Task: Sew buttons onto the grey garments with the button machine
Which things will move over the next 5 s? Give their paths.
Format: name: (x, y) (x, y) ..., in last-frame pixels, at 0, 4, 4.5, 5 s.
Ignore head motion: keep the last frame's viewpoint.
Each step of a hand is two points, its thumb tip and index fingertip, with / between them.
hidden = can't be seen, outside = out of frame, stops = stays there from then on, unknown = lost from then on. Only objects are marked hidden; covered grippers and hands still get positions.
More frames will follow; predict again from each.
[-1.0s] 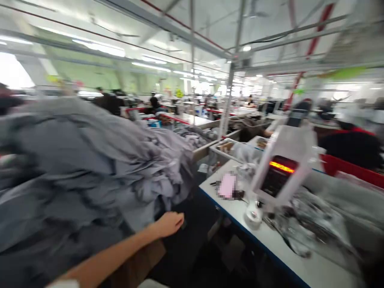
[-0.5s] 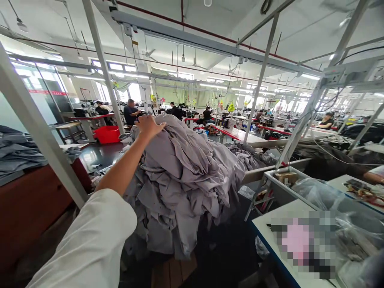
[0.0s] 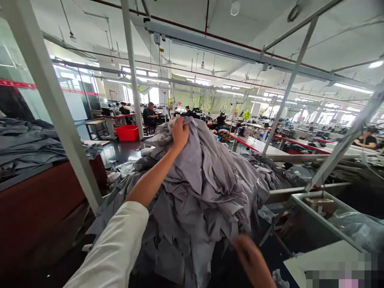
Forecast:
left hand: (186, 124)/(186, 122) (135, 199)/(131, 193) outside outside

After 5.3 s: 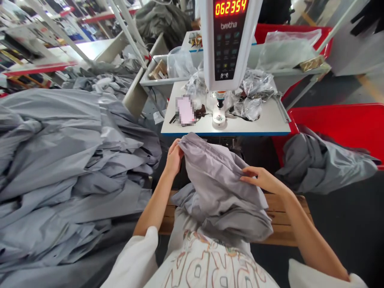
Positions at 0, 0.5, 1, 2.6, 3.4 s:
grey garment: (221, 186) (224, 166) (214, 176) (210, 187) (189, 167)
left hand: (184, 142)/(182, 147) (179, 136)/(181, 135) (186, 175)/(192, 178) (179, 133)/(180, 134) (111, 118)/(120, 127)
right hand: (240, 176)/(240, 174) (265, 139)/(264, 144) (193, 200)/(191, 189) (243, 235)/(247, 234) (206, 136)/(211, 138)

